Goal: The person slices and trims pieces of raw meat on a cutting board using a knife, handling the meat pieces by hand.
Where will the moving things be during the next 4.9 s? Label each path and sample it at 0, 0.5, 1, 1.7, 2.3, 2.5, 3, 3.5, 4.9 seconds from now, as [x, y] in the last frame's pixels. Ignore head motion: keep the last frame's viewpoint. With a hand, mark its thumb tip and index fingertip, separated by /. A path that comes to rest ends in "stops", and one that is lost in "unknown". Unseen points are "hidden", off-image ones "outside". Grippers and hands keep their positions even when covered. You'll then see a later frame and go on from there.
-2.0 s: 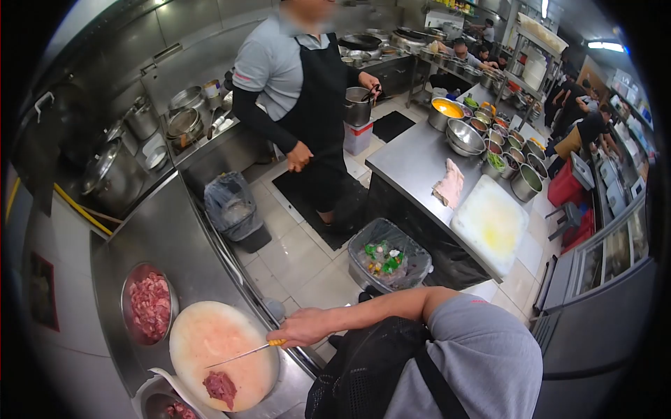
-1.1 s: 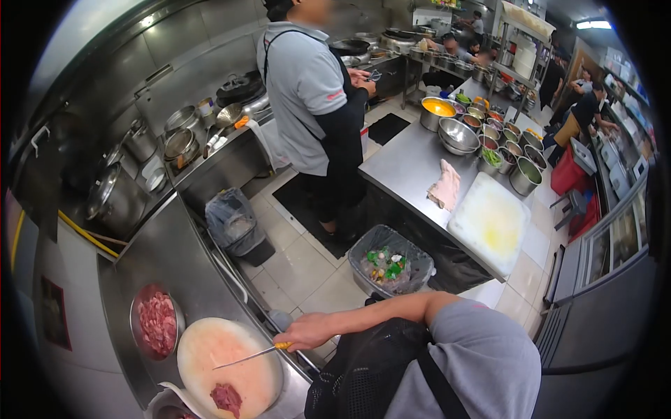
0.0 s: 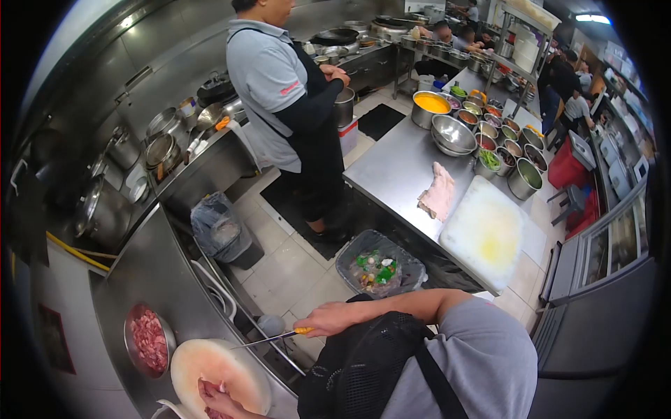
knife with yellow handle: [278, 337] [291, 333] [290, 342] [280, 351] [272, 358] [269, 354] [272, 353] [275, 347] [252, 348]
strip of raw red meat: [211, 389] [211, 389] [209, 389] [218, 384] [219, 387] [222, 392] [229, 397] [198, 388] [220, 374]
left hand: [207, 385]/[204, 379] [206, 386]/[208, 385] [211, 386]/[193, 385] [218, 380]/[201, 374] [223, 390]/[194, 387] [234, 395]/[199, 399] [243, 405]/[235, 409] [194, 386]/[190, 387] [239, 387]/[233, 388]
right hand: [310, 337]/[299, 329] [323, 333]/[313, 324] [321, 342]/[309, 333] [309, 351]/[297, 341] [299, 356]/[285, 348] [297, 355]/[283, 346] [297, 352]/[284, 341] [304, 346]/[292, 337] [282, 346]/[277, 338]

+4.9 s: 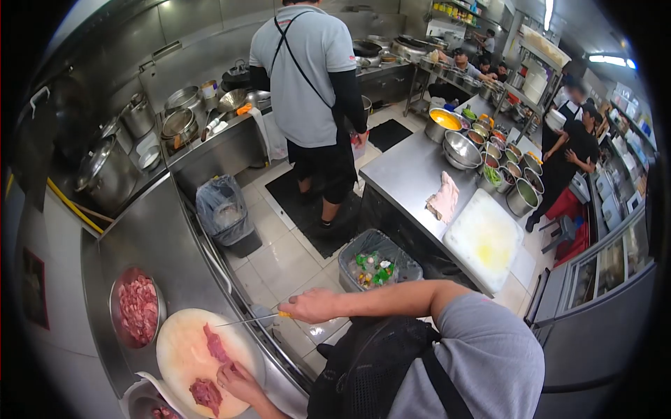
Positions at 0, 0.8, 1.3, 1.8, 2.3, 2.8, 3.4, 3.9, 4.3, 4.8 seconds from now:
knife with yellow handle: [262, 317] [303, 326] [273, 337] [248, 355] [240, 350] [238, 346] [245, 350] [237, 343] [232, 341] [240, 345]
left hand: [236, 363]/[229, 364] [236, 336]/[205, 329] [248, 376]/[223, 374] [227, 367]/[221, 367] [227, 365]/[223, 366] [227, 367]/[225, 369] [222, 364]/[219, 367] stops
right hand: [294, 317]/[290, 309] [328, 334]/[321, 324] [299, 342]/[290, 330] [275, 356]/[267, 345] [267, 345]/[250, 340] [259, 344]/[257, 334] [270, 349]/[263, 337] [256, 339]/[253, 329] [248, 336]/[249, 323] [258, 339]/[257, 328]

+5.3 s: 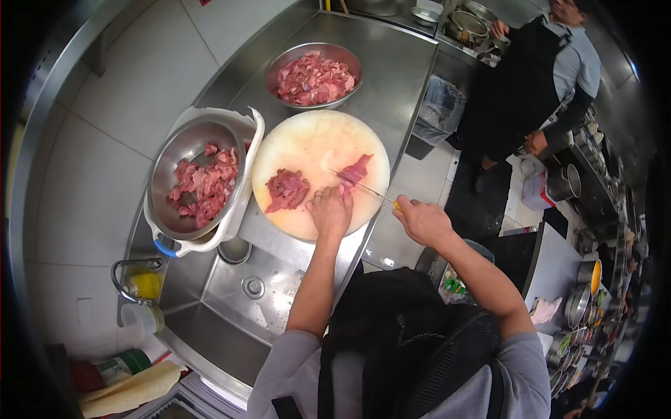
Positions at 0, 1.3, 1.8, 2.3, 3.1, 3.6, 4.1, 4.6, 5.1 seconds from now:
knife with yellow handle: [375, 194] [377, 198] [381, 198] [377, 197] [364, 201] [374, 199] [384, 205] [389, 208] [427, 210]
strip of raw red meat: [353, 173] [346, 183] [342, 186] [340, 187] [338, 190] [339, 183] [346, 183] [350, 181] [344, 190]
left hand: [345, 191]/[339, 194] [335, 206]/[331, 209] [331, 211]/[327, 212] [331, 214]/[326, 217] [330, 218]/[325, 221] [327, 224]/[321, 226] [314, 224]/[311, 229] [292, 214]/[295, 216] [331, 208]/[319, 202]
right hand: [396, 213]/[405, 206] [401, 214]/[408, 207] [403, 212]/[410, 204] [397, 209]/[406, 204] [392, 216]/[401, 208] [396, 213]/[405, 207] [406, 221]/[415, 215] [411, 224]/[419, 217] [443, 231]/[451, 225]

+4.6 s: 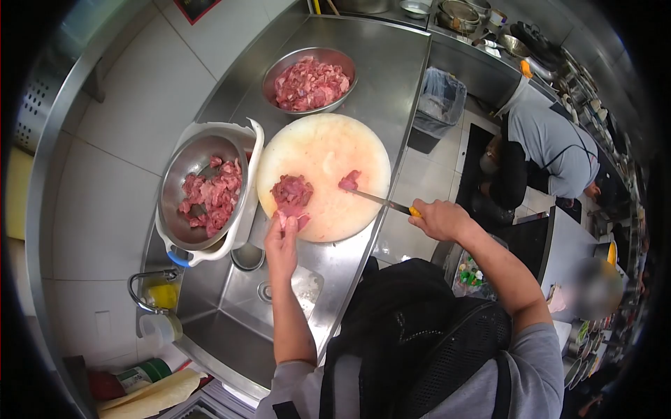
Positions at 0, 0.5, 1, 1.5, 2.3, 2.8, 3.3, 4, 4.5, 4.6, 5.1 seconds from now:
knife with yellow handle: [390, 204] [427, 203] [435, 206] [443, 210] [424, 206] [433, 206] [395, 206] [386, 190] [399, 197] [391, 191] [398, 186]
strip of raw red meat: [349, 181] [346, 190] [349, 183] [359, 145] [357, 144] [363, 179] stops
left hand: [294, 218]/[298, 219] [333, 210]/[321, 204] [338, 173]/[333, 178] [335, 177]/[337, 175] [353, 156]/[354, 151] [360, 182]/[363, 175] [363, 190]/[360, 186] [360, 188]/[357, 186] [360, 188]/[357, 185] [363, 187]/[361, 184] [367, 187]/[362, 180]
right hand: [413, 219]/[421, 211] [445, 224]/[454, 217] [451, 229]/[457, 224] [456, 231]/[462, 226] [440, 228]/[445, 222] [445, 230]/[449, 222] [417, 231]/[422, 223] [414, 209]/[413, 195] [415, 217]/[417, 209] [414, 216]/[412, 209] [410, 209]/[414, 202]

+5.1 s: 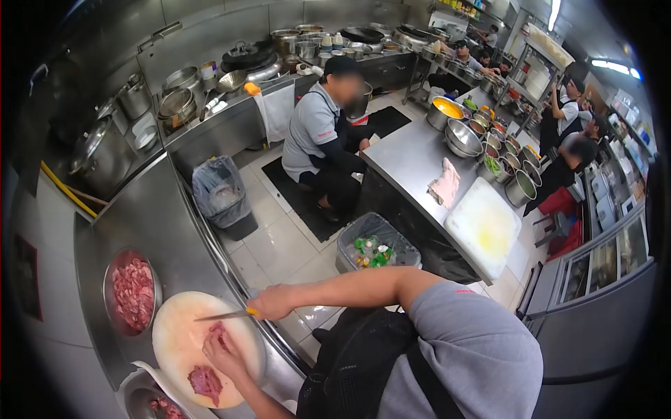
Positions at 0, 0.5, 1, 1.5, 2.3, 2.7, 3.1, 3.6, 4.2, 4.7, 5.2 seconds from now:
right hand: [258, 319]/[256, 307] [263, 314]/[263, 302] [272, 321]/[271, 306] [272, 316]/[272, 301] [270, 316]/[267, 305] [271, 314]/[265, 303] [265, 308]/[252, 303] [260, 309]/[257, 298] stops

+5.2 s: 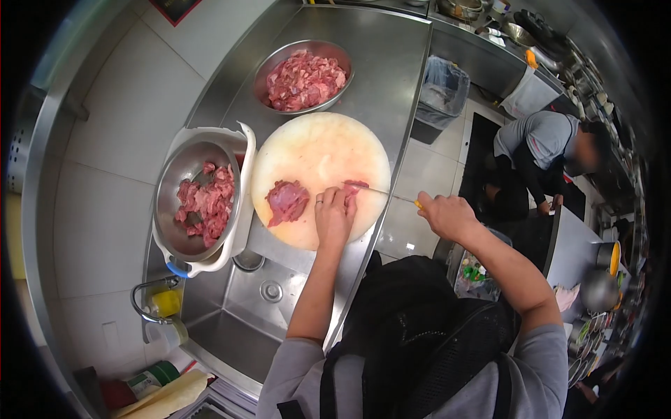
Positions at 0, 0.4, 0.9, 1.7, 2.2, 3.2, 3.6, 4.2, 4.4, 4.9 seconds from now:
knife with yellow handle: [396, 196] [391, 193] [379, 189] [384, 178] [422, 186] [433, 214] [442, 225] [441, 228] [444, 229] [449, 233]
strip of raw red meat: [353, 189] [351, 189] [348, 187] [342, 204] [342, 204] [342, 204] [343, 209] [357, 185] [347, 194] [344, 196]
left hand: [351, 199]/[348, 193] [350, 198]/[346, 195] [349, 201]/[345, 197] [329, 201]/[324, 191] [331, 160]/[332, 155] [314, 202]/[317, 189] [345, 207]/[342, 203] [352, 181]/[344, 185] [350, 188]/[340, 193] [340, 195]/[331, 192]
right hand: [421, 212]/[428, 204] [418, 207]/[418, 195] [409, 204]/[414, 195] [403, 199]/[409, 189] [439, 214]/[444, 208] [448, 243]/[454, 232] [455, 255]/[459, 246] [452, 256]/[455, 244] [453, 257]/[457, 244] [457, 263]/[461, 250]

